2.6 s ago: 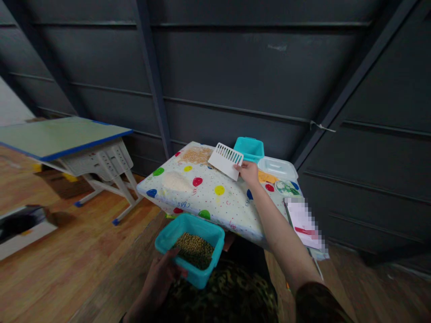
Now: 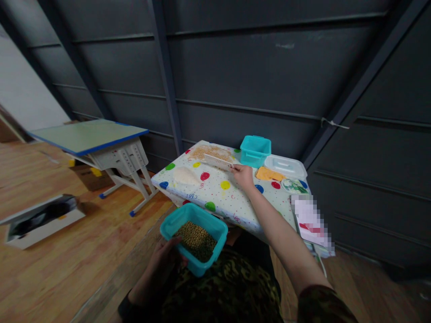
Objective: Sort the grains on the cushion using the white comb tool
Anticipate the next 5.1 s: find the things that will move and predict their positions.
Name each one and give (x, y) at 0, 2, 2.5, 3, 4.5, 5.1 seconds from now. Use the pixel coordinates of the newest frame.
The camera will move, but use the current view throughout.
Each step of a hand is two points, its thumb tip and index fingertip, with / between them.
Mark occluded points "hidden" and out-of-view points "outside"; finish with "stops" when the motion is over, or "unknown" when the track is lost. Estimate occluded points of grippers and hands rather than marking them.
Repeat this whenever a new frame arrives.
white slotted comb tool: (218, 163) (215, 165) (215, 164) (214, 166) (234, 191) (234, 187)
teal plastic tub of beans: (194, 237) hidden hidden (193, 234) (195, 226) (195, 226)
right hand: (230, 169)/(226, 168) (227, 169)/(225, 172) (226, 170)/(226, 172) (226, 172)/(228, 176) (250, 201)/(248, 206) (250, 196)/(246, 197)

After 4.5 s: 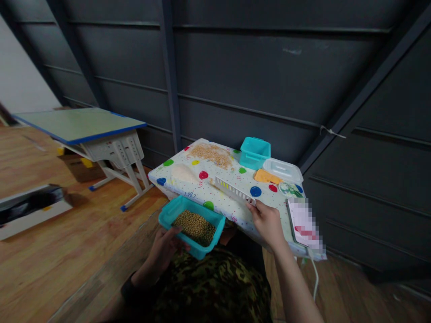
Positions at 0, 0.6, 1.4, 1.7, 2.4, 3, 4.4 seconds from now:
white slotted comb tool: (233, 192) (233, 187) (228, 180) (225, 194) (225, 184) (217, 202) (219, 203)
right hand: (249, 203)/(246, 207) (248, 197)/(244, 198) (242, 190)/(238, 195) (240, 206)/(235, 205) (236, 197)/(232, 202) (231, 219)/(225, 221) (238, 213)/(231, 211)

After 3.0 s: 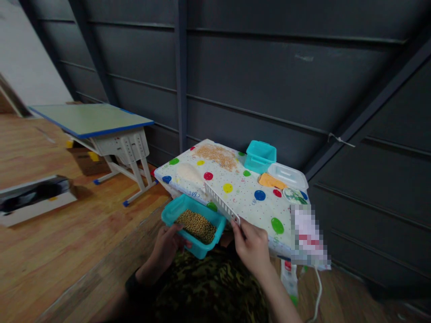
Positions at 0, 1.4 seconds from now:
right hand: (235, 222)/(228, 223) (242, 216)/(235, 214)

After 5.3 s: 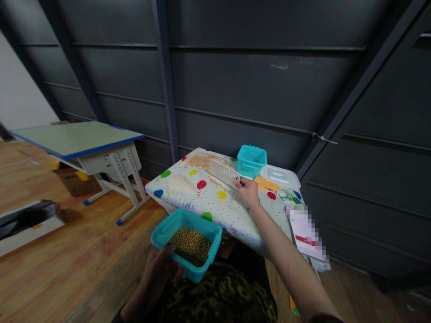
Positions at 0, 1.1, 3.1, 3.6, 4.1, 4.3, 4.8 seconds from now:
white slotted comb tool: (225, 173) (221, 175) (215, 180) (216, 180) (217, 181) (229, 180) (243, 205)
teal plastic tub of beans: (187, 243) (190, 245) (192, 246) (192, 246) (193, 247) (193, 247) (197, 248)
left hand: (179, 245)/(172, 259) (182, 248)/(178, 265) (182, 247)/(173, 271) (181, 247)/(175, 270) (181, 247)/(177, 267) (183, 247)/(177, 269) (188, 249)/(182, 270)
right hand: (234, 181)/(240, 189) (232, 181)/(237, 189) (226, 183)/(231, 190) unknown

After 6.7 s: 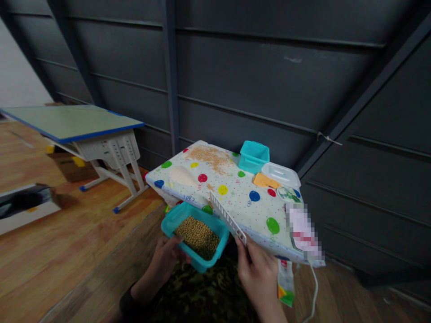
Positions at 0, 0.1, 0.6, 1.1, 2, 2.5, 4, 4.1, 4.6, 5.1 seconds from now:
white slotted comb tool: (227, 218) (229, 220) (233, 211) (229, 211) (222, 201) (223, 200) (223, 186) (223, 188) (222, 196) (224, 207)
left hand: (187, 236)/(178, 256) (187, 236)/(177, 256) (187, 236)/(178, 256) (185, 234)/(179, 253) (183, 234)/(176, 253) (182, 233)/(175, 251) (179, 232)/(176, 251) (179, 232)/(173, 252) (181, 233)/(173, 253) (183, 234)/(175, 255)
right hand: (243, 241)/(235, 234) (243, 244)/(235, 237) (247, 235)/(239, 229) (246, 231)/(240, 227) (237, 218)/(231, 215) (238, 213)/(233, 213) (236, 194)/(235, 200) (237, 196)/(235, 202) (237, 205)/(233, 208) (240, 223)/(234, 220)

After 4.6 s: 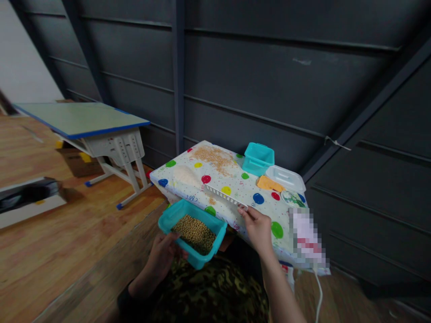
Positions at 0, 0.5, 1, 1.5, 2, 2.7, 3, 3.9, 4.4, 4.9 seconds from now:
white slotted comb tool: (225, 197) (227, 209) (230, 216) (233, 217) (228, 213) (222, 210) (225, 210) (225, 203) (230, 175) (232, 161)
right hand: (240, 207)/(236, 210) (243, 226)/(237, 222) (245, 236)/(239, 233) (246, 241)/(238, 241) (242, 232)/(234, 235) (235, 226)/(229, 228) (238, 228)/(233, 231) (238, 213)/(235, 212) (239, 178)/(240, 180) (238, 164)/(240, 164)

